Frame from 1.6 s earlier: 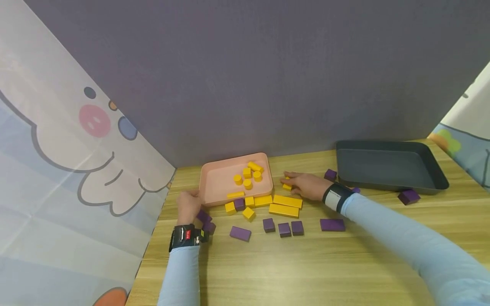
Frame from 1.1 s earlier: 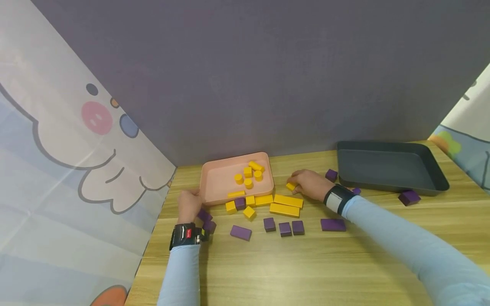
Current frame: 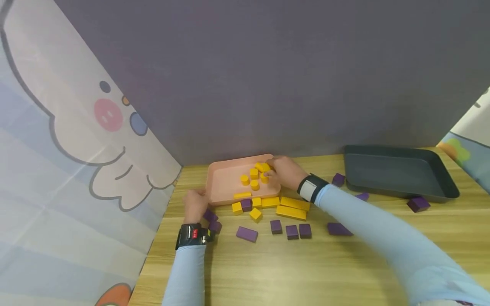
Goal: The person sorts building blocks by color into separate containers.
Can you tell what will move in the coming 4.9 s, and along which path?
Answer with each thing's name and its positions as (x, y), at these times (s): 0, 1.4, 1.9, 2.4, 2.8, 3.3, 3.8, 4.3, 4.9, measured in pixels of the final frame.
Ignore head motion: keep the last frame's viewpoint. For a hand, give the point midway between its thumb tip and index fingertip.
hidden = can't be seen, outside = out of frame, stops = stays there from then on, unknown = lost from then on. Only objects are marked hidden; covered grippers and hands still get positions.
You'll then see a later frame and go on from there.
short yellow rectangular block: (266, 167) (235, 169) (235, 175) stops
long yellow block: (295, 203) (295, 203) (295, 203) (295, 203) (295, 203) (295, 203) (290, 201) (294, 193) (299, 190)
right hand: (265, 170) (233, 172) (236, 172) (239, 166) (261, 164) (291, 203) (297, 214) (297, 206) (301, 200)

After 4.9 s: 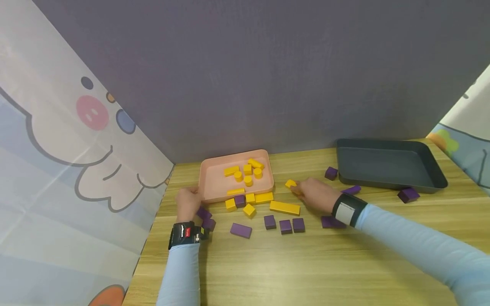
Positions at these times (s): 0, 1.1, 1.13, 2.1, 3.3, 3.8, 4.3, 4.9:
long yellow block: (292, 185) (286, 180) (285, 179) (226, 170) (223, 182) (225, 183) (230, 184) (230, 184)
right hand: (294, 196) (289, 189) (288, 188) (226, 180) (224, 189) (225, 188) (239, 178) (277, 193)

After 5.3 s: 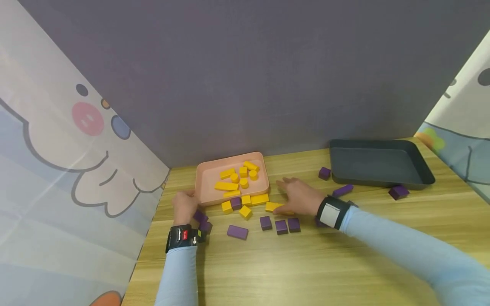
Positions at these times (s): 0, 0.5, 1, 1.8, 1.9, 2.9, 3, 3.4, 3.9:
long yellow block: (277, 207) (276, 207) (276, 204) (280, 204) (281, 204) (285, 201) (283, 200) (272, 188) (256, 172)
right hand: (275, 200) (272, 205) (273, 207) (283, 209) (284, 209) (289, 207) (287, 204) (274, 192) (258, 176)

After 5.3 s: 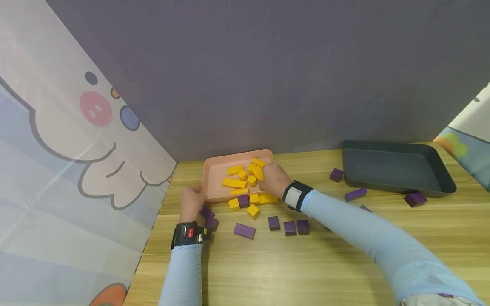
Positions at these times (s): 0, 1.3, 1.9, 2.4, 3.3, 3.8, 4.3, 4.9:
long yellow block: (259, 173) (257, 179) (266, 181) stops
yellow cube: (253, 211) (253, 211) (253, 211) (253, 211) (257, 211) (258, 212) (259, 213) (223, 179)
left hand: (199, 192) (199, 193) (198, 183) (248, 192) (260, 218) (260, 219) (259, 221) (222, 180)
right hand: (260, 182) (260, 180) (284, 158) (275, 176) (279, 177) stops

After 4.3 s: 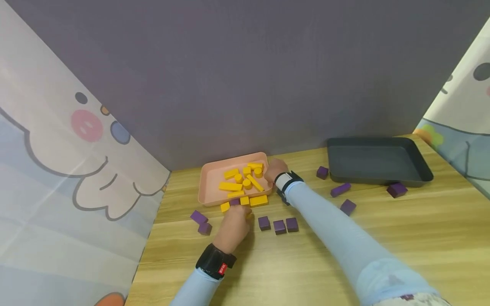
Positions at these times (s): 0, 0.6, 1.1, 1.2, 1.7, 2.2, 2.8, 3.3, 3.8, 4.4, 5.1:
yellow cube: (249, 214) (213, 184) (209, 174) (210, 174) (210, 175) (212, 175) (211, 177) stops
left hand: (249, 221) (212, 185) (209, 174) (210, 174) (211, 176) (213, 177) (210, 176) (216, 180) (232, 211) (231, 218) (226, 224)

